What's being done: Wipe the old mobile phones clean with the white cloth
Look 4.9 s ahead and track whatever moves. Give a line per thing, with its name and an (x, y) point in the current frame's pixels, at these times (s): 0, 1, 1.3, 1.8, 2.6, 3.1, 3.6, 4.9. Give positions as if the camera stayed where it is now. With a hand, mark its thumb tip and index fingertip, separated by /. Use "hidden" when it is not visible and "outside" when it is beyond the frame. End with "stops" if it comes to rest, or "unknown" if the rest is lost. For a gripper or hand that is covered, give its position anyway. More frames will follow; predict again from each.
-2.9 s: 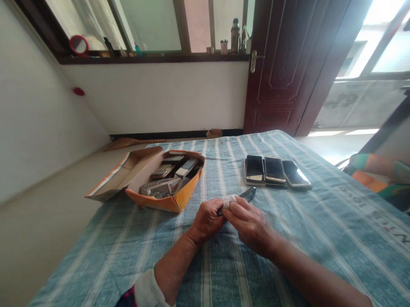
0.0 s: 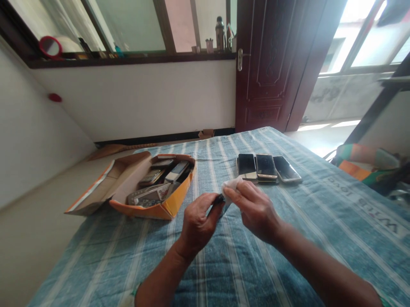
black smartphone: (220, 201) (228, 197) (229, 202) (231, 201) (230, 199) (226, 202) (227, 205) (230, 199)
white cloth: (231, 189) (241, 185) (239, 187) (228, 196) (231, 193) (235, 191) (239, 191) (249, 184)
left hand: (222, 202)/(224, 198) (223, 202)/(224, 196) (227, 207)/(228, 199) (222, 206)/(225, 204) (221, 206)/(223, 205) (220, 207)/(223, 206) (221, 210)/(223, 210) (218, 204)/(220, 203)
right hand: (239, 197)/(223, 189) (239, 196)/(238, 202) (238, 199)/(236, 206) (227, 206)/(220, 202) (230, 203)/(225, 202) (236, 200)/(227, 198) (241, 197)/(231, 198) (255, 189)/(244, 184)

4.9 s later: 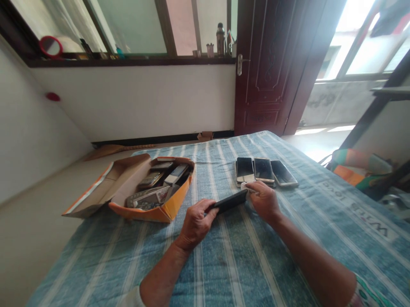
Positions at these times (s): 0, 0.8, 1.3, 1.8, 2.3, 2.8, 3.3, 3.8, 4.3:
white cloth: (247, 188) (249, 195) (247, 193) (243, 192) (242, 193) (235, 194) (233, 198) (222, 205) (235, 194)
left hand: (217, 207)/(219, 207) (216, 207)/(218, 205) (215, 206)/(216, 208) (211, 209)/(210, 210) (221, 221)/(218, 201) (220, 221)/(220, 204) (220, 220)/(221, 207) (220, 218)/(220, 206) (221, 222)/(221, 206)
right hand: (253, 193)/(242, 188) (254, 195)/(242, 192) (253, 193)/(242, 188) (249, 197)/(237, 192) (247, 196)/(237, 189) (240, 208)/(229, 203) (235, 207)/(230, 214) (223, 218)/(219, 219) (238, 206)/(229, 210)

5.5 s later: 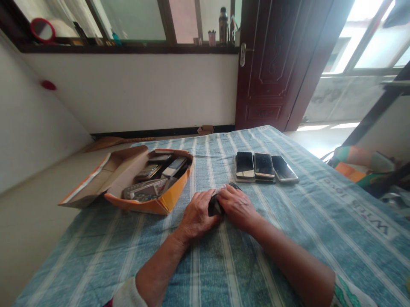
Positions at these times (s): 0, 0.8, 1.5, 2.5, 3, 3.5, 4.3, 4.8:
white cloth: (222, 191) (219, 194) (210, 203) (239, 195) (217, 199) (224, 189) (239, 182) (245, 190)
left hand: (217, 215)/(216, 192) (219, 217)/(216, 190) (214, 218)/(213, 186) (221, 222)/(218, 190) (217, 215)/(214, 187) (220, 217)/(215, 188) stops
right hand: (221, 202)/(218, 202) (222, 207)/(219, 207) (215, 219)/(213, 223) (241, 205)/(234, 209) (218, 211)/(214, 211) (225, 201)/(219, 200) (241, 194)/(231, 189) (244, 201)/(240, 202)

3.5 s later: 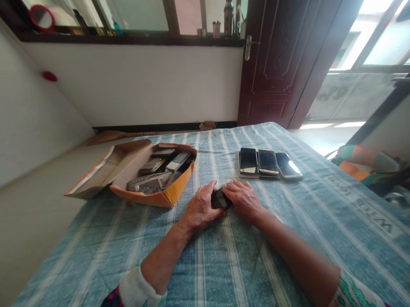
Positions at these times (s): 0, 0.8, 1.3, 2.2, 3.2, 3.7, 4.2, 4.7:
white cloth: (227, 184) (242, 178) (248, 185) (228, 199) (224, 198) (235, 194) (235, 186) (241, 180)
right hand: (228, 196)/(222, 194) (244, 189)/(234, 185) (247, 196)/(242, 197) (222, 211)/(218, 203) (225, 210)/(218, 209) (237, 206)/(232, 196) (238, 198)/(230, 189) (241, 190)/(234, 186)

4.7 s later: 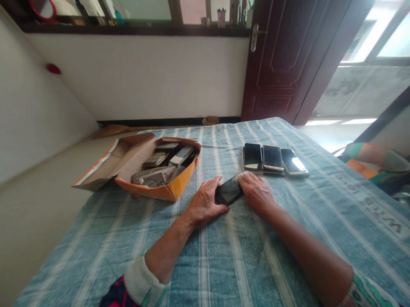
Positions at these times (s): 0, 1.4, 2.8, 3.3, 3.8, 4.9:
white cloth: (244, 176) (246, 174) (232, 191) (239, 190) (227, 193) (247, 173)
right hand: (245, 186)/(237, 181) (245, 184)/(241, 184) (230, 204)/(227, 209) (240, 200)/(236, 199) (226, 205)/(222, 199) (247, 185)/(239, 180)

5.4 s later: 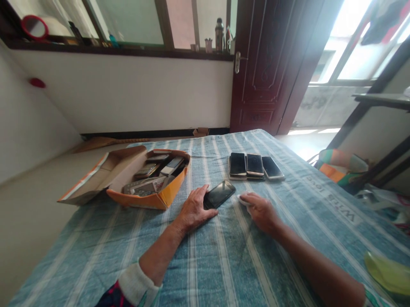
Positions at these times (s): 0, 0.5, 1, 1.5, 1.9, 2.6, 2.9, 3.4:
black smartphone: (219, 194) (217, 193) (223, 191) (256, 173) (276, 166) (271, 162) (271, 162) (271, 169)
white cloth: (244, 200) (258, 201) (261, 202) (271, 225) (268, 230) (269, 230) (270, 230) (269, 236)
left hand: (215, 211)/(212, 186) (214, 207)/(210, 187) (219, 201)/(212, 190) (252, 182)/(243, 179) (279, 176)/(270, 166) (279, 173)/(265, 164) (281, 174)/(267, 165) (257, 188)/(254, 187)
right hand: (250, 206)/(237, 199) (261, 198)/(254, 186) (263, 196)/(254, 187) (269, 219)/(257, 217) (266, 226)/(254, 224) (266, 223)/(252, 217) (267, 223)/(249, 213) (266, 227)/(256, 228)

